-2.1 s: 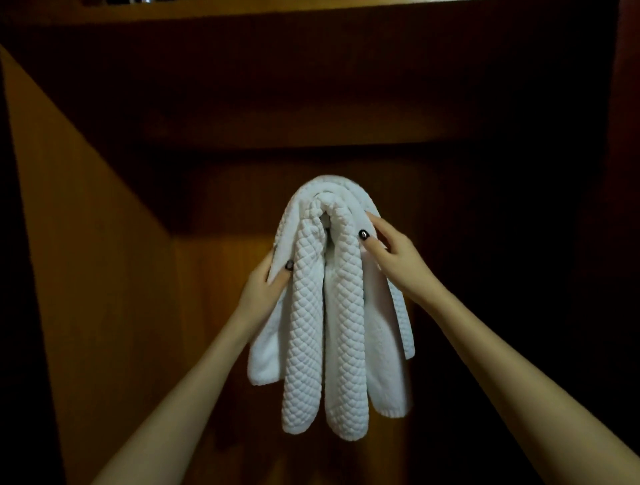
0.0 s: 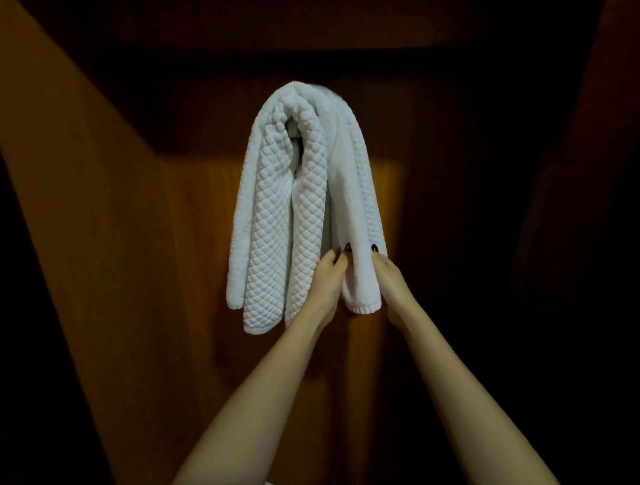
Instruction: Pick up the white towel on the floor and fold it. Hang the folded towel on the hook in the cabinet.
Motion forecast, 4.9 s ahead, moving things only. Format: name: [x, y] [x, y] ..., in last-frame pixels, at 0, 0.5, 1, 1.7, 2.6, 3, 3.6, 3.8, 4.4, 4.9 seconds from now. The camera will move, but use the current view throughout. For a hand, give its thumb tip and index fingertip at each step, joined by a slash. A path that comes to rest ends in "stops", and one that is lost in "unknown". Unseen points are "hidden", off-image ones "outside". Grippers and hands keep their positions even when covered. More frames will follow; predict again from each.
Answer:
left hand: [345, 250]/[356, 250] [353, 252]/[341, 244] [375, 250]/[337, 223] [339, 255]/[345, 250] [271, 254]/[260, 255] [245, 392]/[233, 364] outside outside outside outside
right hand: [364, 251]/[355, 262] [381, 260]/[373, 267] [382, 288]/[367, 268] [346, 251]/[341, 242] [317, 263]/[322, 249] [305, 422]/[329, 403] outside outside outside outside

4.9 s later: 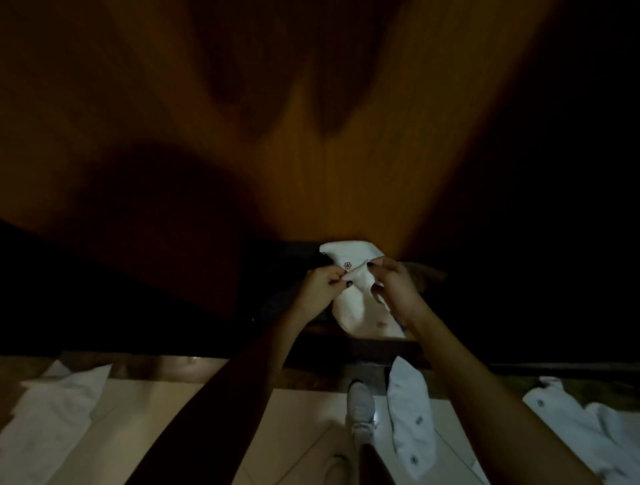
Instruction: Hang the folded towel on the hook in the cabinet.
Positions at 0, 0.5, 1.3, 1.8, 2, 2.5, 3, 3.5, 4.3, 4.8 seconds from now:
small white towel with red flower emblem: [360, 303] outside hidden hidden hidden hidden hidden hidden hidden hidden
left hand: [344, 285]/[339, 290] [468, 320]/[508, 327] unknown
right hand: [370, 266]/[366, 269] [614, 340]/[592, 365] unknown

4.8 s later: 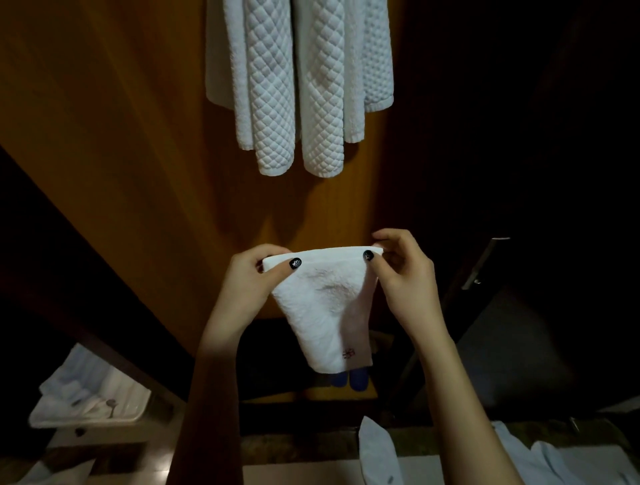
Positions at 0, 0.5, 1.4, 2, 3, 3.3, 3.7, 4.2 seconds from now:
small white towel with red flower emblem: [329, 305] [348, 326] [341, 322] [340, 318] [338, 312] [339, 287] [337, 242] [335, 226]
left hand: [296, 261]/[297, 258] [321, 280]/[325, 268] [316, 269]/[321, 267] [326, 272]/[320, 277] [337, 258]/[337, 261] [330, 205]/[327, 214] [315, 141]/[314, 158] [283, 124]/[281, 136]
right hand: [370, 252]/[372, 235] [365, 264]/[356, 245] [351, 268]/[348, 275] [355, 265]/[350, 267] [360, 254]/[357, 266] [366, 263]/[376, 246] [366, 289]/[373, 285] [406, 279]/[403, 295]

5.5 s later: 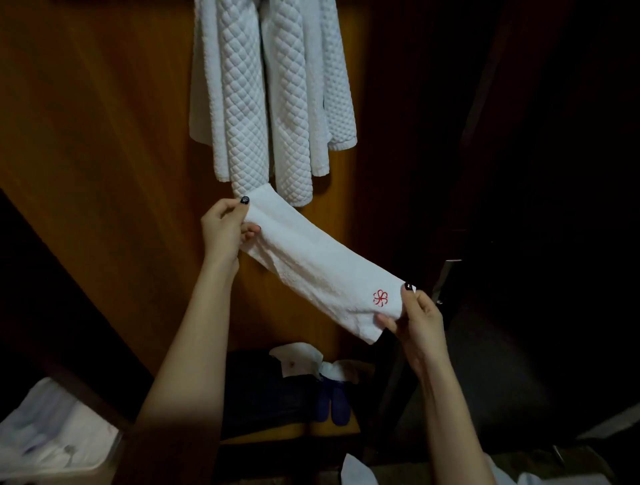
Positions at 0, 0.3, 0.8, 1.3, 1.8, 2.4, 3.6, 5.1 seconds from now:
small white towel with red flower emblem: [318, 265] [313, 262] [329, 268] [306, 302] [285, 352] [302, 325] [301, 293] [260, 212]
left hand: [245, 203]/[248, 207] [242, 200]/[245, 204] [253, 214]/[255, 220] [312, 261]/[307, 258] [288, 278]/[283, 279] [291, 271]/[285, 275] [292, 268]/[293, 233] [246, 184]/[242, 152]
right hand: [401, 288]/[390, 296] [380, 300]/[373, 296] [401, 298]/[394, 299] [356, 280]/[358, 267] [296, 291]/[296, 290] [306, 272]/[299, 271] [306, 227]/[315, 238] [289, 281]/[288, 284]

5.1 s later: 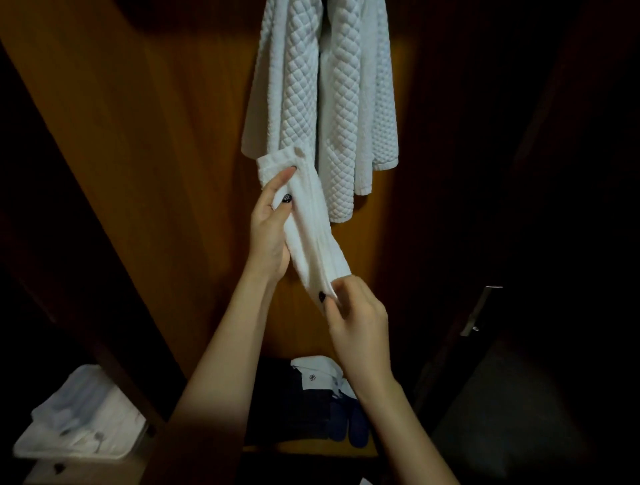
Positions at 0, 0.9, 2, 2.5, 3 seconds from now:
small white towel with red flower emblem: [308, 228] [295, 240] [308, 249] [304, 244] [303, 243]
left hand: [296, 201]/[296, 171] [272, 147]/[285, 144] [271, 174]/[275, 162] [270, 171]/[270, 159] [253, 199]/[241, 181]
right hand: [331, 295]/[331, 298] [342, 273]/[335, 308] [354, 272]/[334, 275] [329, 321]/[331, 318] [367, 270]/[373, 291]

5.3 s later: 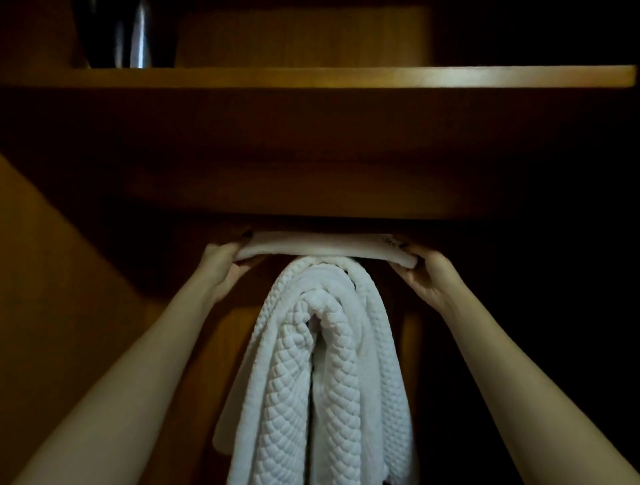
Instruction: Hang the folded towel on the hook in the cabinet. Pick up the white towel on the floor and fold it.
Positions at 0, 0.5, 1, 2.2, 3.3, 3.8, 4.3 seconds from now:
small white towel with red flower emblem: [325, 244] [328, 246] [330, 248] [325, 282] hidden hidden hidden

